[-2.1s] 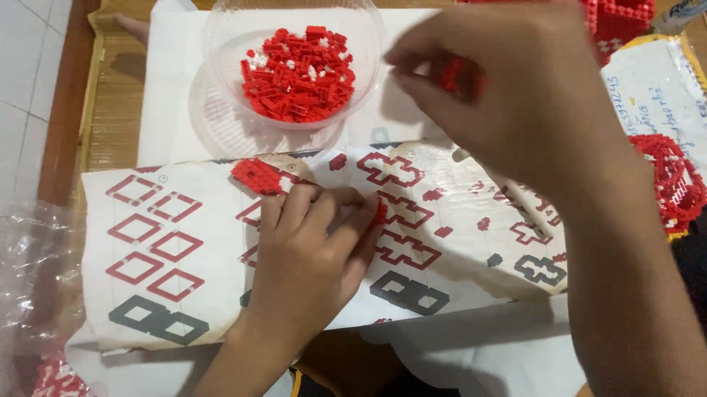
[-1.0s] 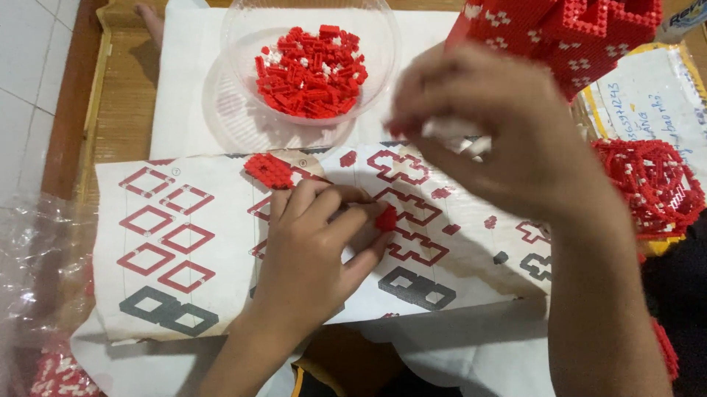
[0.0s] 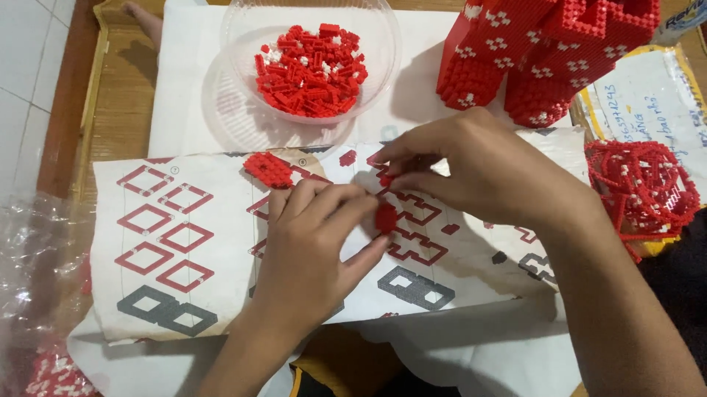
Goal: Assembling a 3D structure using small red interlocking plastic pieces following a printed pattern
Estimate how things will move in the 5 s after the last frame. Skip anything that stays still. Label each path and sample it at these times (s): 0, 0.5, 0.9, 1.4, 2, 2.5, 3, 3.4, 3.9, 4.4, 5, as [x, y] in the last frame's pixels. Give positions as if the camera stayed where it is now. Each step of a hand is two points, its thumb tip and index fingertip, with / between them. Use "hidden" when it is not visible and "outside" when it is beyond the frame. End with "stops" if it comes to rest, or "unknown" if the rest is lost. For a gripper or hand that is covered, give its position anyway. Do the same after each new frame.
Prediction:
tiny red brick: [386, 179] [388, 218] [414, 179] [411, 212] [406, 211] stops
narrow red brick: hidden [382, 217] [359, 196] [359, 182] stops
left hand: [389, 235]/[378, 205] [396, 234]/[391, 220] [358, 188]/[353, 183] [395, 235]/[391, 209] [394, 234]/[390, 216] [395, 235]/[390, 215] [395, 237]/[390, 215] [394, 237]/[390, 213] stops
right hand: [396, 185]/[379, 162] [395, 238]/[386, 212] [421, 195]/[409, 168] [413, 225]/[406, 198] [410, 224]/[403, 205] [407, 223]/[405, 207] [409, 224]/[407, 209] [409, 228]/[405, 210] [409, 227]/[408, 210] [415, 228]/[407, 209] [415, 227]/[411, 215]

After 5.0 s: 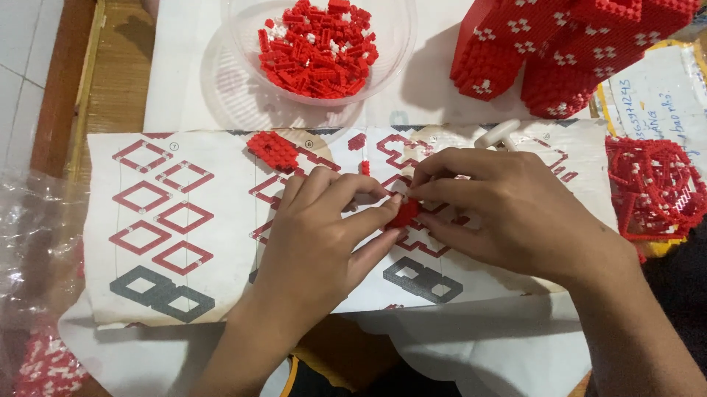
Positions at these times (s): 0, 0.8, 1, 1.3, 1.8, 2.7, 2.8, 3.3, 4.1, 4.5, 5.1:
small red brick assembly: [403, 213] [393, 216] [397, 220] [400, 222] [402, 222] [402, 222] [402, 221] [401, 216] [402, 222] [401, 225] [421, 218]
left hand: [395, 227]/[396, 204] [398, 228]/[397, 192] [398, 232]/[405, 196] [397, 237]/[408, 198] [405, 239]/[404, 213] [404, 235]/[406, 228] [404, 235]/[406, 228] [401, 233]/[402, 230] [399, 241]/[403, 213] [401, 249]/[404, 198] [427, 235]/[423, 214]
right hand: [422, 218]/[418, 206] [424, 228]/[408, 204] [423, 223]/[410, 201] [423, 222]/[410, 199] [416, 225]/[406, 202] [415, 223]/[407, 202] [415, 225]/[407, 203] [416, 223]/[407, 203] [425, 220]/[414, 187] [416, 234]/[406, 206] [437, 226]/[431, 205]

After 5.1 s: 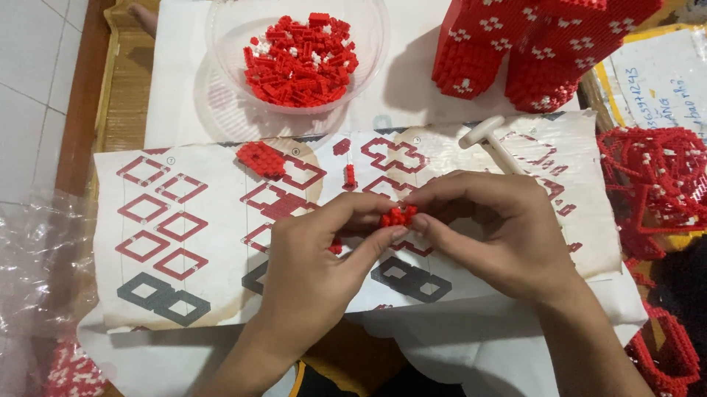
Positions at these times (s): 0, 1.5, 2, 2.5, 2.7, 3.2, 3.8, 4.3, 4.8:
small red brick assembly: [398, 216] [381, 211] [378, 216] [378, 214] [378, 216] [381, 217] [382, 217] [383, 215] [384, 210]
left hand: [404, 232]/[398, 212] [379, 224]/[380, 190] [387, 236]/[381, 202] [377, 230]/[381, 194] [378, 231]/[380, 198] [383, 234]/[382, 208] [383, 230]/[383, 215] [384, 228]/[382, 218] [367, 222]/[376, 215]
right hand: [415, 224]/[410, 203] [401, 217]/[392, 195] [402, 217]/[391, 198] [395, 220]/[390, 200] [394, 222]/[390, 203] stops

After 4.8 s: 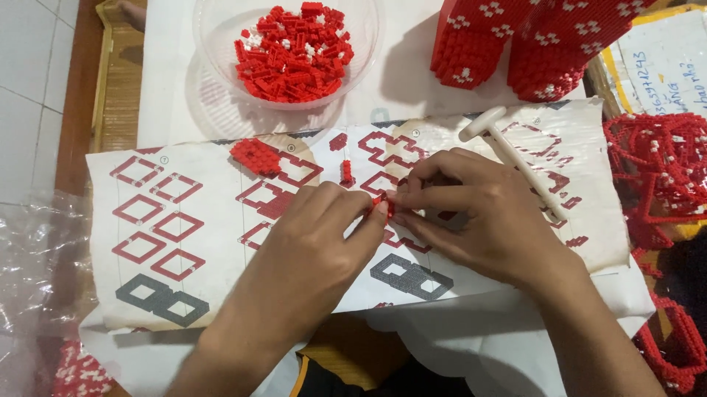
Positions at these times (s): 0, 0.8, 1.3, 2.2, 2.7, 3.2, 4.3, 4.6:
small red brick assembly: [383, 207] [382, 217] [378, 215] [373, 216] [376, 207] [375, 215] [370, 204] [365, 205]
left hand: [366, 221]/[375, 213] [384, 233]/[377, 208] [362, 229]/[363, 201] [367, 228]/[375, 205] [377, 222]/[379, 212] [372, 229]/[366, 199] [355, 225]/[358, 204] [356, 226]/[356, 203]
right hand: [397, 218]/[392, 202] [400, 225]/[388, 198] [403, 226]/[397, 209] [557, 130]/[555, 136] [584, 129]/[580, 134] [576, 131]/[575, 133] [384, 81]/[385, 72] [350, 28]/[335, 43]

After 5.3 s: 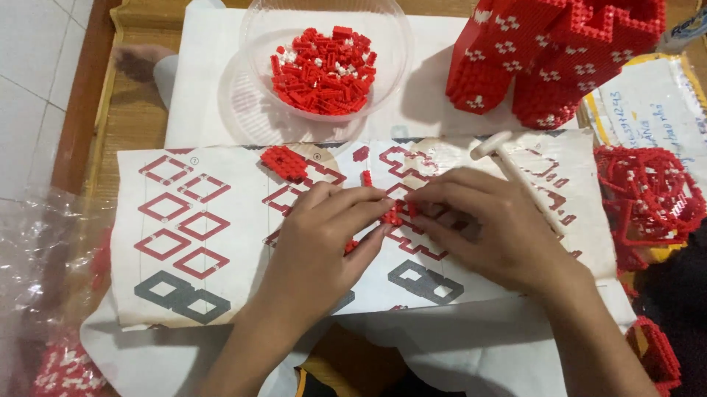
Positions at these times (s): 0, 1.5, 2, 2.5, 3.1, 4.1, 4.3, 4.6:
narrow red brick: [367, 179] [367, 179] [375, 176] [402, 204] hidden hidden hidden hidden
left hand: [387, 225]/[393, 202] [372, 227]/[380, 210] [389, 233]/[383, 212] [387, 221]/[390, 205] [385, 221]/[387, 208] stops
right hand: [414, 221]/[409, 202] [370, 98]/[361, 114] [381, 183]/[369, 170] [414, 221]/[397, 195] [408, 219]/[402, 196] [407, 218]/[399, 193] [413, 213]/[399, 195] [414, 214]/[398, 195]

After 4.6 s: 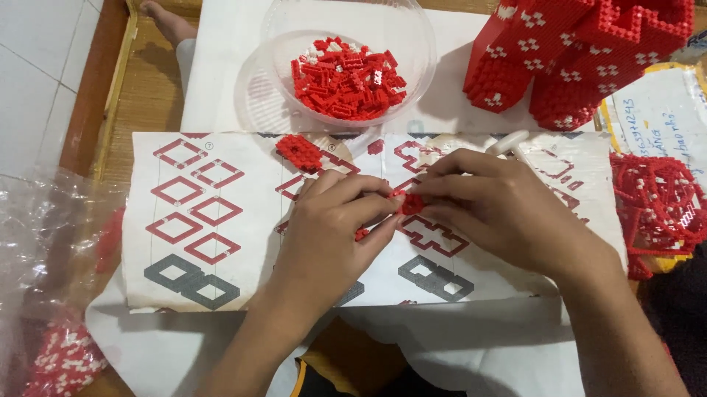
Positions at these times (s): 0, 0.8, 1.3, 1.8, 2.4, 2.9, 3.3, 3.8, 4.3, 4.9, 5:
left hand: [397, 214]/[400, 205] [398, 215]/[401, 204] [398, 217]/[401, 203] [394, 216]/[399, 207] [391, 219]/[394, 214] [391, 218]/[393, 210] [390, 217]/[393, 209] [396, 214]/[399, 204] [395, 214]/[399, 204] [396, 217]/[403, 191] [395, 217]/[405, 193]
right hand: [428, 209]/[412, 190] [424, 214]/[416, 190] [424, 215]/[415, 189] [424, 214]/[412, 197] [427, 218]/[416, 207] [400, 35]/[388, 38] [383, 55]/[365, 42] [392, 54]/[377, 48] [388, 32]/[372, 24] [498, 187]/[481, 173] [521, 180]/[507, 172]

